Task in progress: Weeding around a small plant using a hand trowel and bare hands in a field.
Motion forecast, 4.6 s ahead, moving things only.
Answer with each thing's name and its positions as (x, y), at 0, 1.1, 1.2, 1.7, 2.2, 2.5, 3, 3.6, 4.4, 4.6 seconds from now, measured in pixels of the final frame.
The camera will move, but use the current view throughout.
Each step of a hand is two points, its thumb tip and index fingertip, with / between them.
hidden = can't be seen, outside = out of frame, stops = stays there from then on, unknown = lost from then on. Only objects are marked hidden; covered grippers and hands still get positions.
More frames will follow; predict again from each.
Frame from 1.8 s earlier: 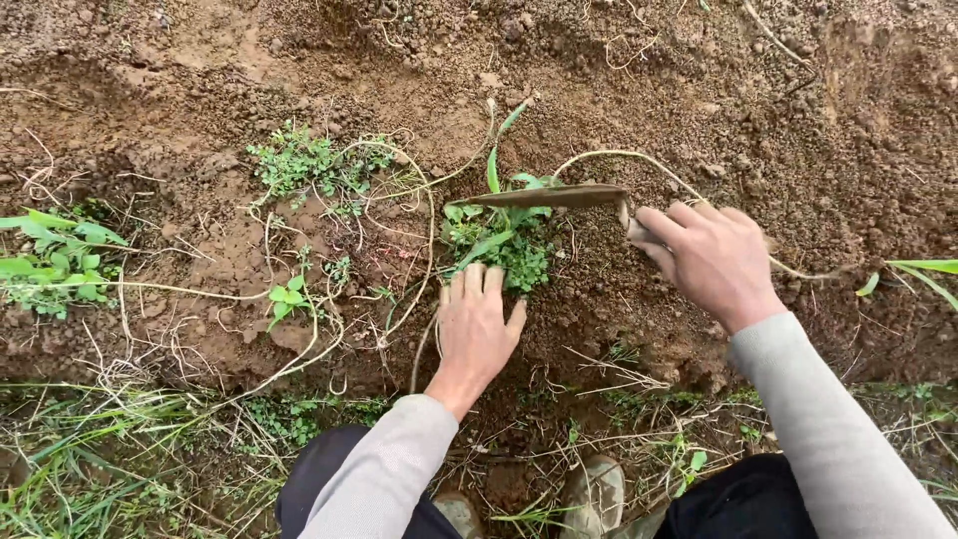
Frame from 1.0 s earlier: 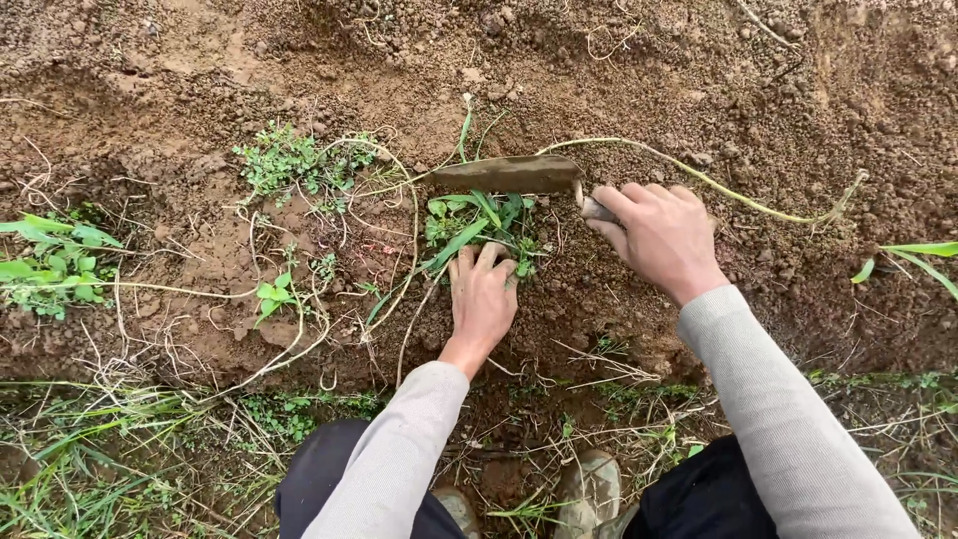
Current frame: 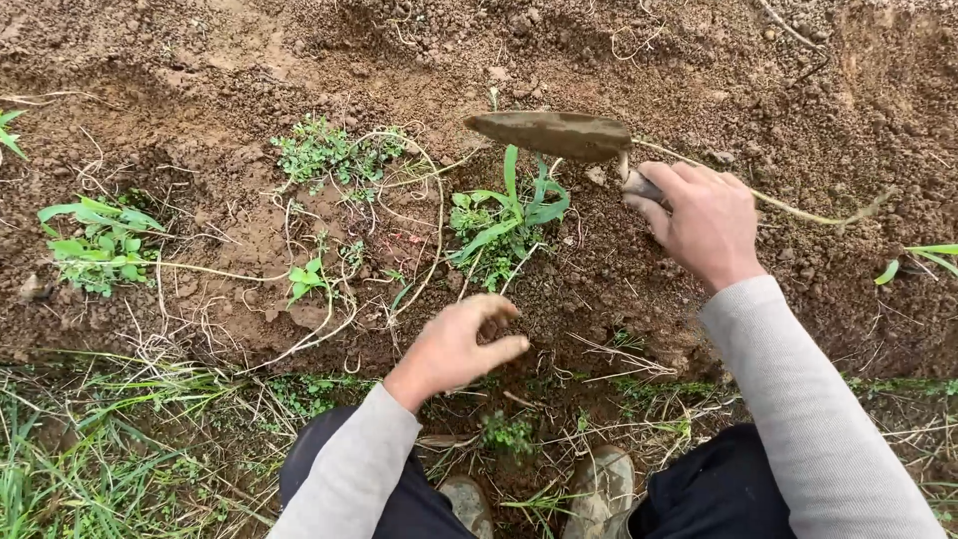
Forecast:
hand trowel with wooden handle: (590, 139) (586, 219) (589, 213) (590, 201) (588, 201) (590, 203) (599, 203) stops
broad-leaved weed sprig: (469, 214) hidden hidden (469, 219) (433, 332) (466, 352) (549, 376) (549, 376) (549, 376) hidden
leafy weed tuft with grass blade: (498, 252) (498, 252) (498, 252) (498, 252) (498, 252) (498, 252) (478, 246) (470, 242) (493, 281) (509, 397)
left hand: (528, 341)/(522, 315) (491, 242)/(487, 205) (491, 238)/(487, 211) (461, 225)/(480, 213) (454, 318)/(440, 334) (489, 349)/(461, 349) (509, 283)/(489, 260) (500, 257)/(506, 247) (488, 309)/(480, 283) (484, 322)/(489, 313)
right hand: (626, 197)/(639, 175) (635, 279)/(648, 264) (636, 276)/(646, 255) (637, 271)/(640, 245) (626, 261)/(638, 243) (630, 261)/(638, 247) (638, 268)/(640, 245) (636, 266)/(639, 242) stops

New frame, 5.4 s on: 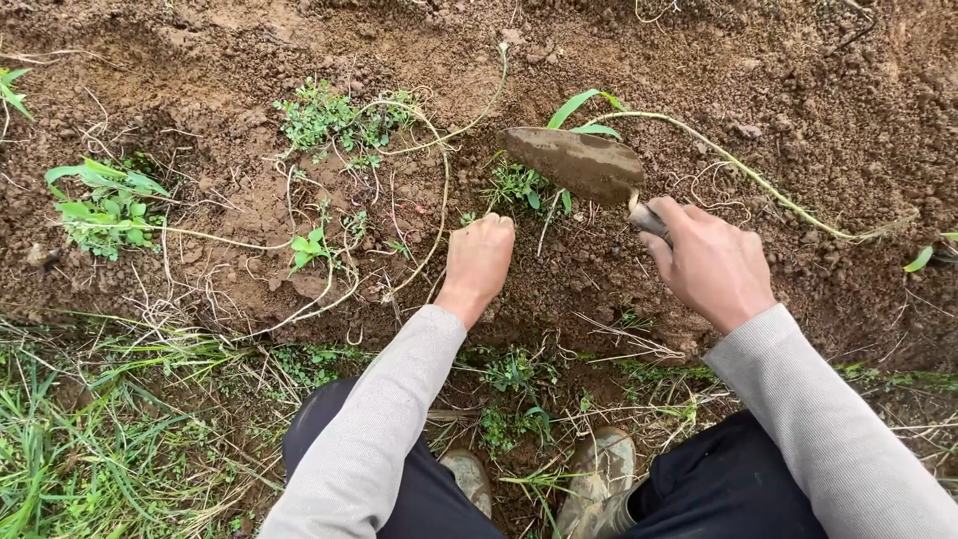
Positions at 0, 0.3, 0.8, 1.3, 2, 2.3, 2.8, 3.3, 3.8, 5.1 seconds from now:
hand trowel with wooden handle: (609, 171) (608, 170) (617, 164) (615, 159) (685, 136) (691, 147) stops
wispy green weed tuft: (513, 183) (513, 183) (522, 180) (501, 192) (469, 155) (464, 149) (463, 153) (442, 124) (439, 143) (465, 150)
left hand: (500, 236)/(506, 235) (574, 365)/(577, 362) (531, 205)/(513, 168) (514, 210)/(503, 210) (483, 160)/(469, 150) (477, 159)/(479, 162) (475, 153)/(458, 149) (437, 112)/(441, 121) (452, 145)/(441, 139) (468, 132)/(466, 139)
right hand: (650, 241)/(652, 212) (650, 239)/(652, 212) (650, 227)/(660, 209) (647, 224)/(661, 209) (706, 193)/(733, 177) (435, 410)/(418, 342) (401, 347)/(404, 251) (420, 316)/(436, 238) outside (360, 421)/(393, 435)

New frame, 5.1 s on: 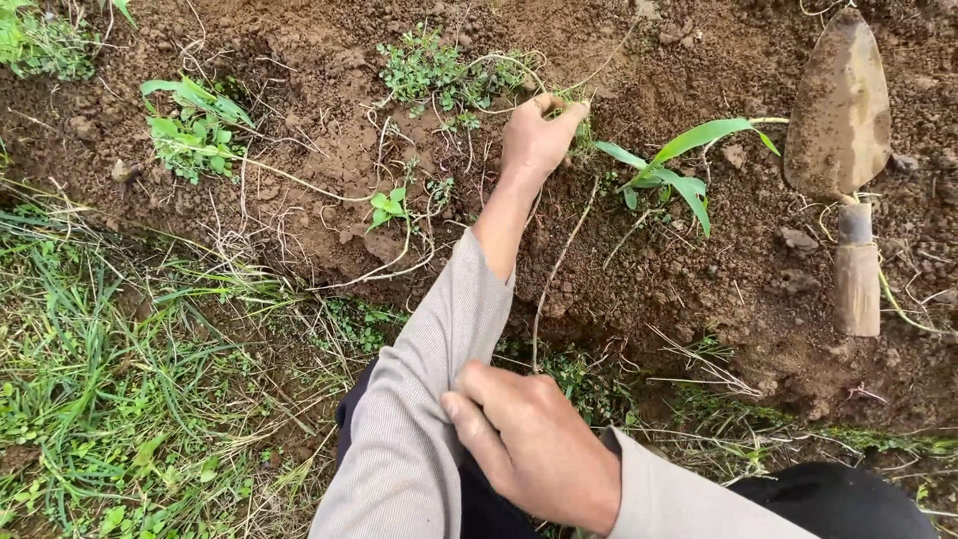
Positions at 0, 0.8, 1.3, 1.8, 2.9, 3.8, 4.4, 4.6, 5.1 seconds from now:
hand trowel with wooden handle: (841, 166) (841, 166) (841, 166) (841, 166) (811, 169) (688, 89) (777, 98) (781, 111) (777, 103)
wispy green weed tuft: (581, 127) (602, 135) (602, 135) (602, 135) (602, 135) (602, 135) (614, 157) (602, 147) (613, 379)
left hand: (586, 107)/(579, 115) outside (589, 89)/(583, 104) (588, 97)/(584, 114) (633, 222)/(641, 194) (637, 457)/(668, 421) (599, 171)/(605, 158) (580, 155)/(581, 155) (602, 421)/(621, 371)
right hand: (448, 404)/(479, 425) (504, 428)/(496, 326) (472, 387)/(484, 348) (580, 209)/(584, 224) (841, 216)/(879, 209) (717, 136)/(744, 126) (781, 172)/(818, 190) (793, 182)/(829, 196) (803, 193)/(825, 181)

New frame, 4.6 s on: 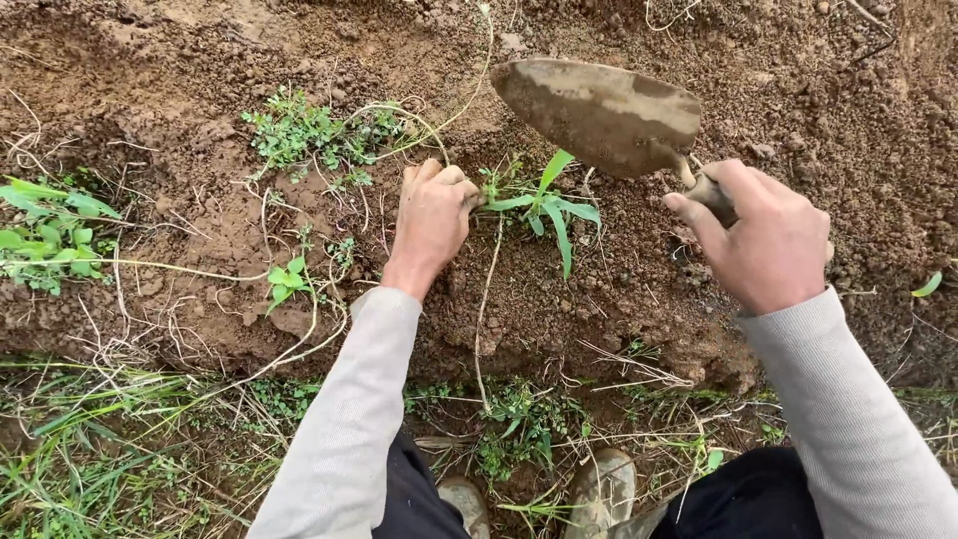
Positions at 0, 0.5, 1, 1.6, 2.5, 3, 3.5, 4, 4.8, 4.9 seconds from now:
hand trowel with wooden handle: (647, 130) (641, 126) (647, 145) (677, 114) (700, 124) (699, 121) (696, 121) (697, 123) (492, 58) (419, 60)
wispy green weed tuft: (494, 186) (546, 423) hidden hidden hidden hidden hidden hidden hidden hidden
bushy small-leaved weed clump: (311, 133) (311, 133) (311, 133) (326, 129) (269, 420) hidden hidden hidden hidden hidden
looping pale vine stem: (442, 150) (442, 150) (396, 167) (365, 179) (214, 517) hidden hidden hidden hidden hidden
small broad-leaved seedling with pale runners: (287, 280) (287, 280) (287, 280) (287, 280) (287, 280) (287, 280) (299, 283) (260, 310) hidden hidden
left hand: (476, 196)/(478, 195) (544, 469)/(557, 405) (449, 193)/(441, 157) (347, 142)/(326, 107) (271, 442)/(284, 447) (255, 355)/(194, 305) (307, 274)/(316, 246) (246, 290)/(263, 336) (313, 352)/(261, 303) (327, 318)/(283, 275)
right hand: (670, 196)/(703, 205) (680, 207)/(696, 192) (689, 218)/(700, 198) (709, 182)/(723, 178) (719, 173)/(727, 191) (717, 173)/(726, 196) (718, 170)/(729, 197) (720, 173)/(735, 201) (543, 136)/(565, 135) (470, 118)/(496, 122)

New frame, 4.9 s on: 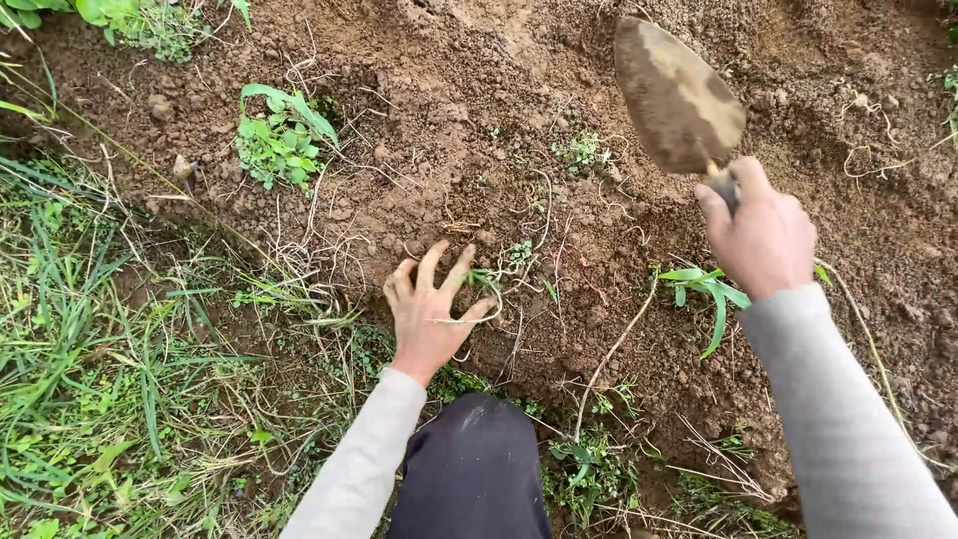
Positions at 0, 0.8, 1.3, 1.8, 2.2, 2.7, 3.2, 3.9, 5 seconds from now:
hand trowel with wooden handle: (696, 129) (520, 239) (564, 155) (550, 243) (508, 190) (439, 250) (472, 294) (616, 234) outside
left hand: (493, 301)/(470, 249) (420, 352)/(432, 352) (393, 437)/(385, 420) (444, 409)/(430, 380) (422, 429)/(416, 411) (432, 432)/(429, 415) (440, 417)/(440, 403) (481, 381)/(476, 379) (641, 439)/(657, 435)
right hand: (702, 188)/(721, 199) (528, 294)/(550, 292) (559, 209)/(572, 210) (558, 309)/(579, 314) (517, 255)/(533, 257) (471, 308)/(486, 300) (499, 359)/(517, 352) (626, 331)/(639, 331) outside

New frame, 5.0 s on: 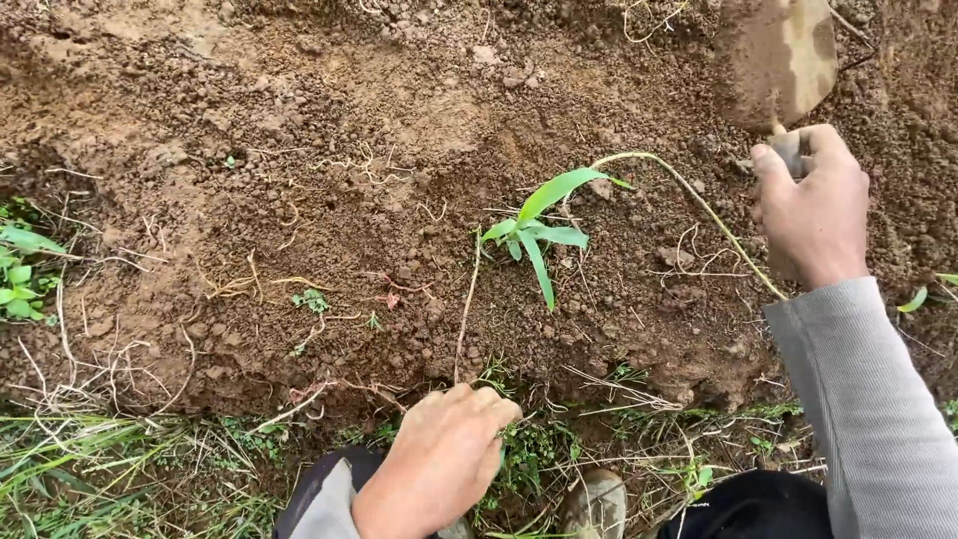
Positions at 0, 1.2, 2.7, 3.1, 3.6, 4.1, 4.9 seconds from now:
hand trowel with wooden handle: (777, 82) (552, 32) outside (499, 1) (465, 68) outside (695, 69)
left hand: (494, 443)/(516, 426) (415, 196)/(408, 176) (511, 253)/(484, 196) (475, 227)/(457, 181) (419, 202)/(366, 163) (312, 205)/(279, 189) (486, 223)/(490, 185)
right hand: (759, 149)/(769, 158) (545, 119)/(561, 114) (538, 31)/(561, 34) (500, 74)/(521, 72) (494, 160)/(509, 139) (619, 83)/(646, 90) (705, 131)/(717, 152)

